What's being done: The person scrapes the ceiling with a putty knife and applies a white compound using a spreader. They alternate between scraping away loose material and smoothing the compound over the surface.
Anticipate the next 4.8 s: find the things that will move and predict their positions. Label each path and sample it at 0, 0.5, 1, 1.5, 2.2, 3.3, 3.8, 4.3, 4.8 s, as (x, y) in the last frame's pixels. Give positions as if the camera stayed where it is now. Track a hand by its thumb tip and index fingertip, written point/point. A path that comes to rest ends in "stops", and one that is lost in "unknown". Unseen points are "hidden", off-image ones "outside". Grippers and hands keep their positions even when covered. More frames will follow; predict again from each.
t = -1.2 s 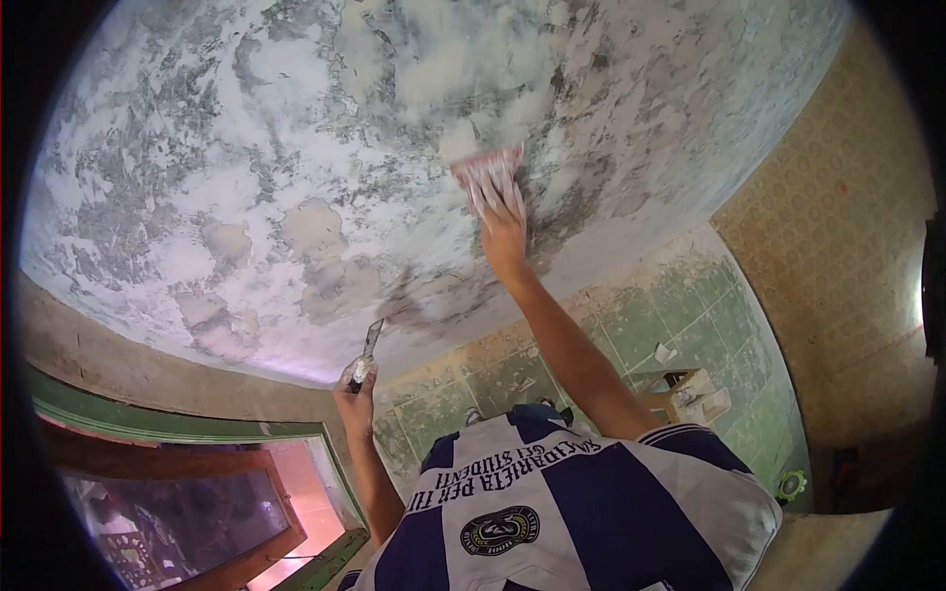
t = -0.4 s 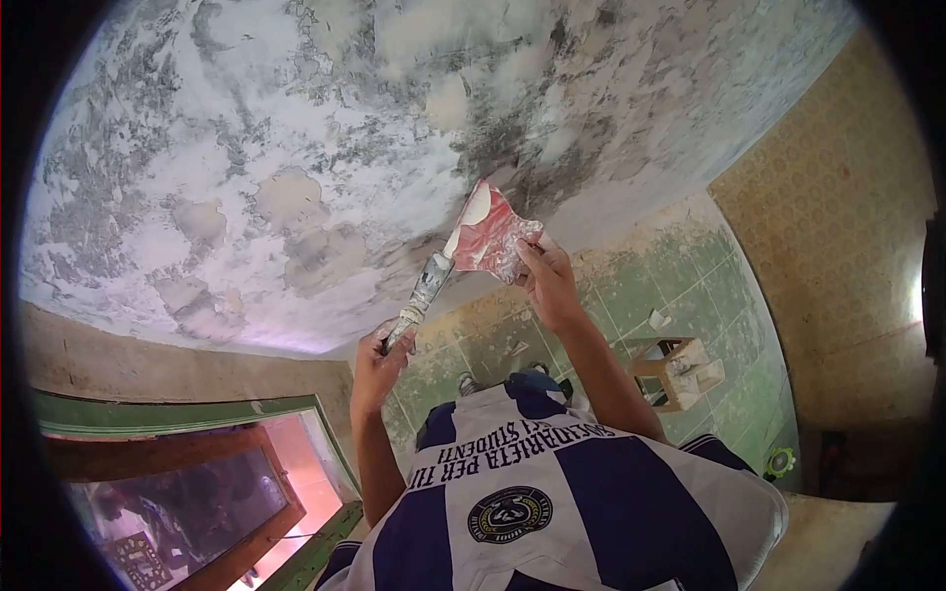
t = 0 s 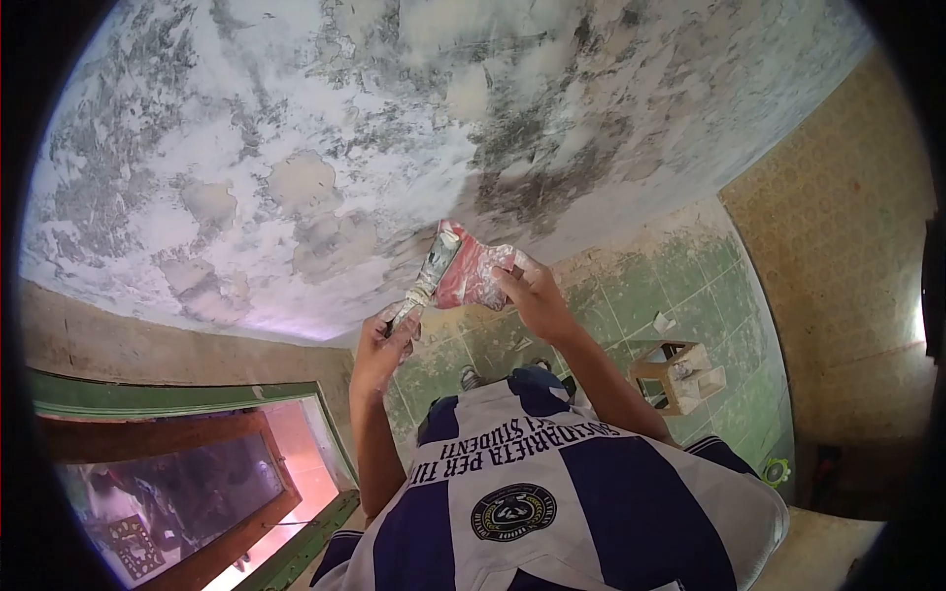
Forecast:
red plastic spreader: (476, 272) (470, 273) (488, 248) (533, 189) (513, 136) (550, 179) (551, 135) (576, 253) (519, 197)
metal putty knife: (423, 282) (391, 307) (371, 305) (370, 324) (385, 322) (396, 318) (419, 309) (471, 292) (428, 333)
left hand: (416, 315)/(422, 314) (408, 311)/(403, 289) (369, 316)/(364, 299) (370, 334)/(364, 322) (394, 323)/(385, 310) (408, 318)/(402, 303) (427, 311)/(421, 299) (477, 300)/(468, 288) (435, 342)/(423, 338)
right hand: (496, 271)/(487, 266) (507, 269)/(494, 263) (526, 256)/(511, 249) (557, 200)/(549, 198) (535, 110)/(532, 122) (572, 178)/(565, 185) (574, 139)/(563, 144) (589, 255)/(581, 263) (521, 190)/(516, 197)

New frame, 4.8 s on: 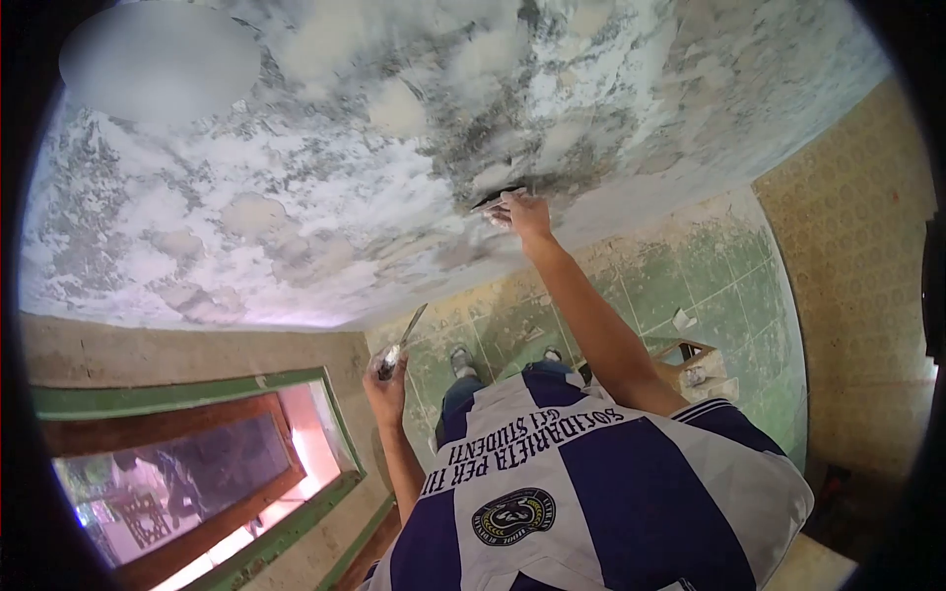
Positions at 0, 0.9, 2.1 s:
red plastic spreader: (500, 202) (538, 249) (571, 147)
metal putty knife: (398, 347) (420, 273) (473, 302)
left hand: (403, 357)/(393, 351) (414, 291)/(413, 276) (476, 318)/(466, 309)
right hand: (501, 195)/(497, 202) (554, 264)/(548, 261) (615, 181)/(592, 169)

